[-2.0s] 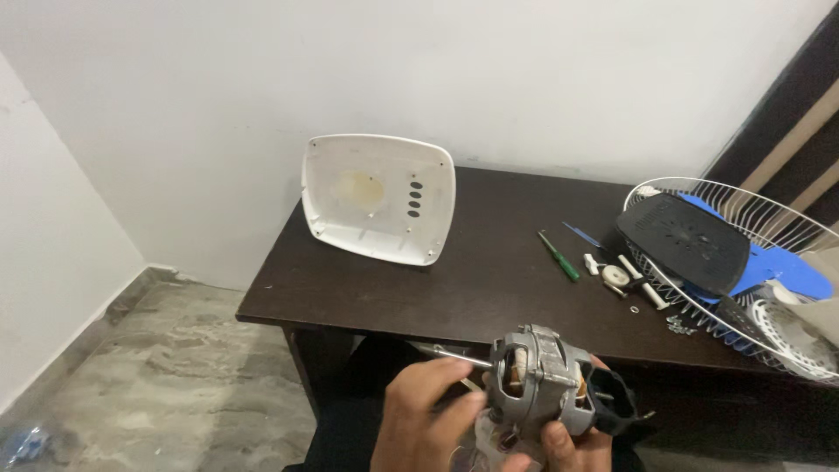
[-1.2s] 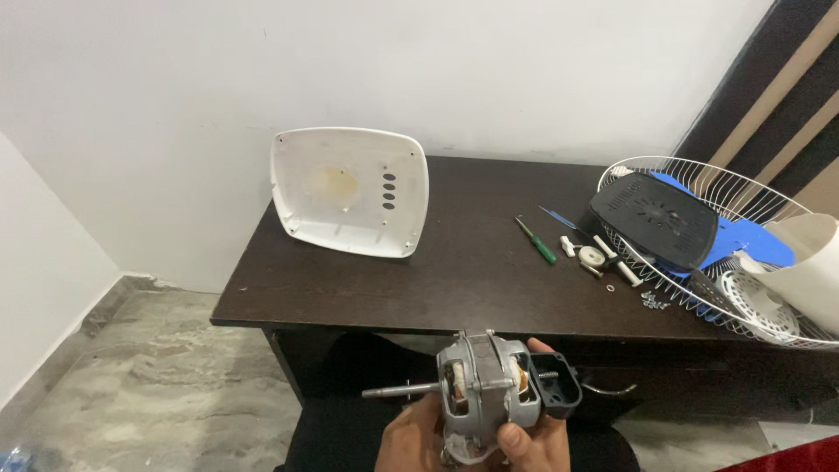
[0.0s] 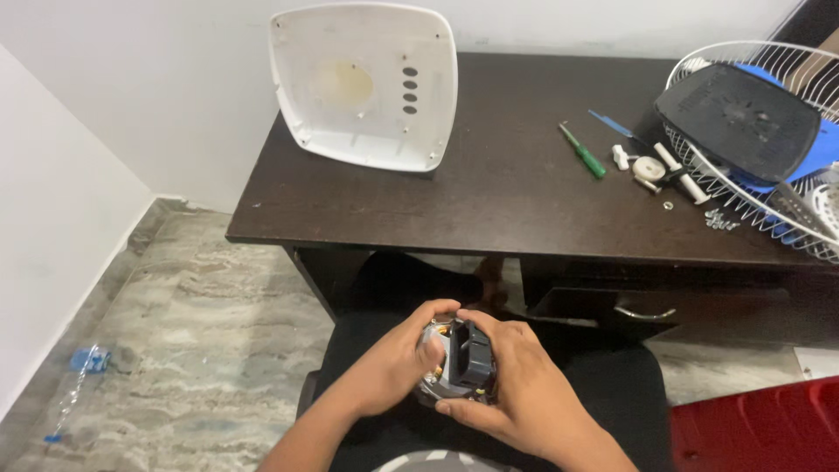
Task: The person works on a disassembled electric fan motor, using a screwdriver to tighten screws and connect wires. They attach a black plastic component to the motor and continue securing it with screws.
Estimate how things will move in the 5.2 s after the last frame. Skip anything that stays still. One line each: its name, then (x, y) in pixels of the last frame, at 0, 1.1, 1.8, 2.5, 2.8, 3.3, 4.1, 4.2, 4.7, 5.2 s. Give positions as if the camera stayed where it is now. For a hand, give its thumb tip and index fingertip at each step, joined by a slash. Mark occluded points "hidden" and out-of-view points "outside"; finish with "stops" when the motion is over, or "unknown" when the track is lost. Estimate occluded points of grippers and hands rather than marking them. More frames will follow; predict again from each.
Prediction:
fan motor with black gearbox housing and wires: (455, 359) (548, 150) (575, 148) (568, 147) (566, 151) (563, 156) (552, 157) (552, 156) (547, 170) (544, 178)
small metal screw: hidden hidden hidden hidden hidden hidden (744, 255) (755, 241) (579, 202) (583, 205)
left hand: (443, 339)/(458, 307) (566, 190)/(569, 114) (590, 177)/(592, 124) (578, 178)/(586, 121) (577, 184)/(586, 125) (567, 186)/(585, 127) (548, 179)/(581, 131) (547, 178)/(580, 130) (534, 195)/(573, 137) (537, 207)/(560, 139)
right hand: (445, 410)/(465, 313) (536, 201)/(606, 77) (638, 191)/(701, 146) (747, 240)/(748, 218) (753, 234)/(758, 225) (747, 238)/(751, 234) (757, 260)/(752, 249) (750, 252)/(756, 238) (579, 214)/(589, 201) (572, 212)/(596, 192)

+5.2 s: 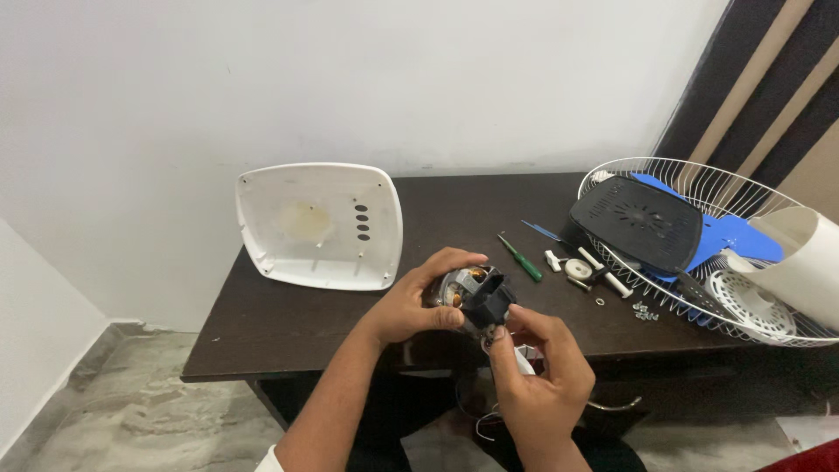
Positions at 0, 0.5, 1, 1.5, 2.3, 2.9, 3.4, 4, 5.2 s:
fan motor with black gearbox housing and wires: (471, 298) (472, 299) (472, 300) (473, 298) (472, 299) (487, 282) (490, 278) stops
small metal screw: (505, 321) (507, 317) (503, 317) (500, 319) (484, 326) (503, 305) (502, 302) (506, 299) hidden
left hand: (464, 327)/(484, 261) (465, 322)/(488, 262) (472, 350)/(511, 273) (474, 347)/(508, 274) (470, 349)/(508, 273) (498, 301)/(510, 255) (499, 292)/(507, 251) (503, 287)/(508, 247) (506, 265)/(511, 246)
right hand: (497, 327)/(513, 310) (503, 327)/(514, 306) (498, 327)/(509, 304) (499, 330)/(507, 324) (479, 334)/(489, 327) (499, 312)/(503, 310) (498, 310)/(504, 308) (500, 308)/(511, 298) (499, 301)/(506, 294)

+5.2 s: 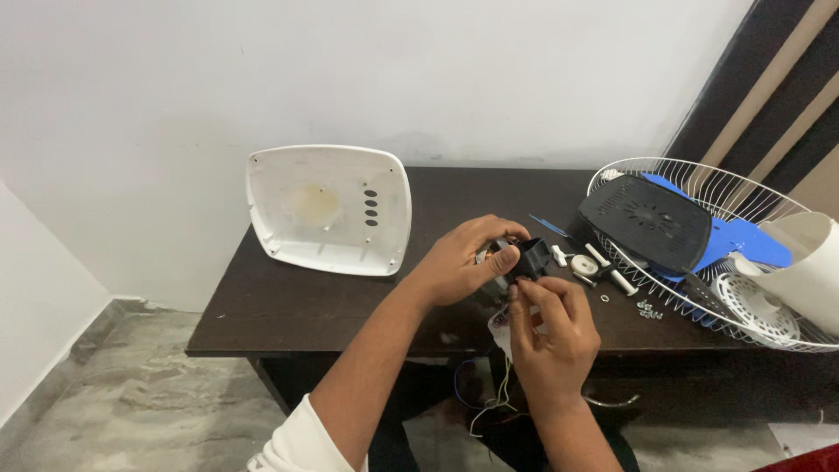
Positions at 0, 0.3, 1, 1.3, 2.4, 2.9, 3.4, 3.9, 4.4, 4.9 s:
right hand: (513, 288)/(521, 282) (517, 287)/(520, 284) (557, 262)/(560, 246) (539, 266)/(544, 261) (585, 278)/(623, 244) (581, 279)/(623, 245) (583, 278)/(626, 245) (578, 278)/(620, 247) (568, 271)/(605, 238) (578, 270)/(615, 234)

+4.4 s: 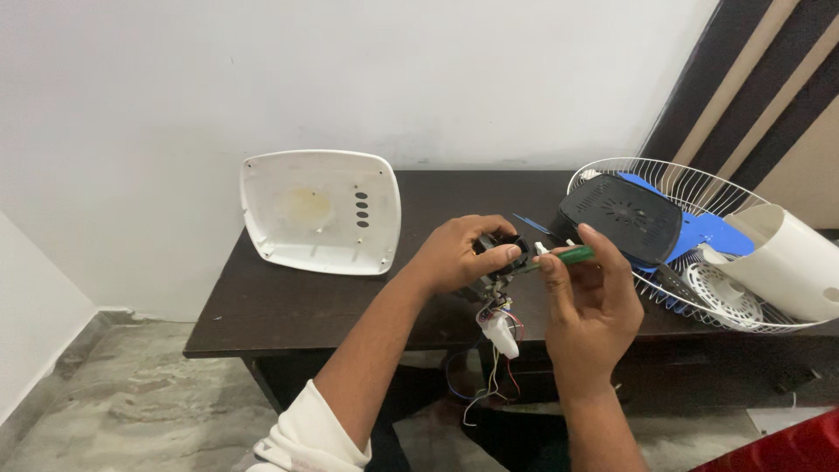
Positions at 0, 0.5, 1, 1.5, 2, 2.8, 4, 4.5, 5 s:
right hand: (545, 261)/(578, 229) (554, 260)/(587, 225) (540, 261)/(567, 233) (555, 261)/(584, 236) (562, 264)/(591, 241) (560, 254)/(581, 235) (562, 258)/(594, 218) (564, 253)/(588, 235) (557, 258)/(578, 233)

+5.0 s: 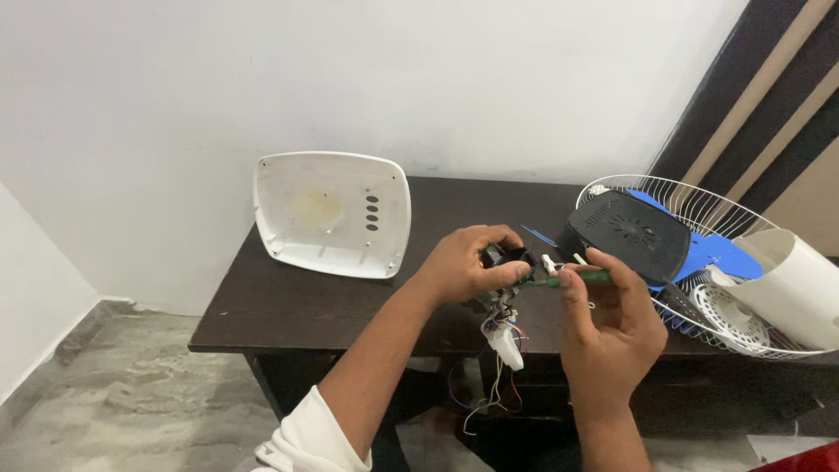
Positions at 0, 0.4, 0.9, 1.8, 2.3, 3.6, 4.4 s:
green-handled screwdriver: (572, 279) (568, 279) (563, 281) (567, 282) (574, 285) (556, 297) (563, 290)
left hand: (522, 273)/(517, 253) (522, 274)/(515, 254) (522, 275)/(515, 256) (521, 275)/(513, 253) (523, 275)/(514, 254) (525, 274)/(513, 253) (518, 229)/(518, 245)
right hand: (567, 273)/(589, 249) (564, 277)/(592, 241) (569, 275)/(589, 246) (560, 277)/(578, 264) (555, 273)/(569, 260) (562, 283)/(577, 297) (558, 303)/(563, 282)

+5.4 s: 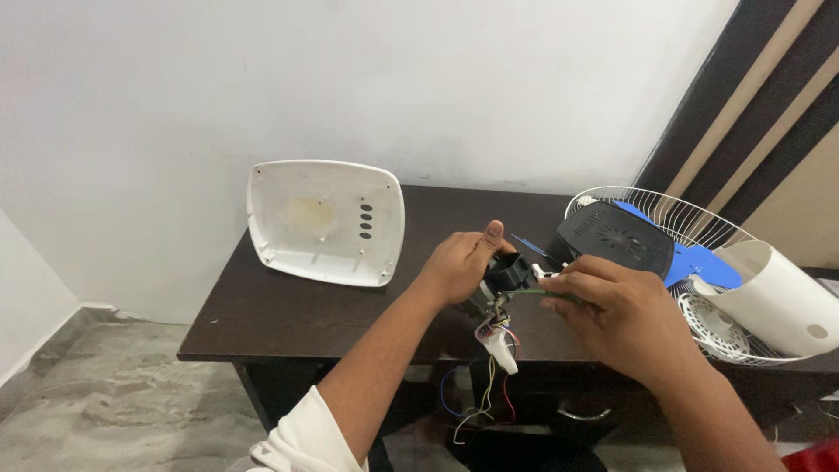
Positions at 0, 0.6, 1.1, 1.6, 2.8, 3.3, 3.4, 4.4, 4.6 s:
fan motor with black gearbox housing and wires: (496, 275) (493, 274) (492, 274) (492, 271) (492, 276) (487, 285) (486, 286) (468, 291) (465, 291)
green-handled screwdriver: (548, 292) (537, 291) (535, 288) (530, 283) hidden (539, 304) hidden hidden hidden
left hand: (498, 224)/(509, 256) (512, 242)/(508, 255) (511, 240)/(509, 249) (512, 238)/(510, 245) (508, 237)/(505, 250) (481, 258)/(500, 257) (479, 261)/(499, 260) (478, 324)/(466, 245) (478, 333)/(460, 251)
right hand: (546, 308)/(543, 287) (542, 306)/(539, 287) (543, 297)/(536, 285) (531, 291)/(531, 279) (521, 311)/(530, 313) (535, 305)/(541, 301) (518, 302)/(519, 291) (477, 315)/(495, 262) (481, 312)/(490, 258)

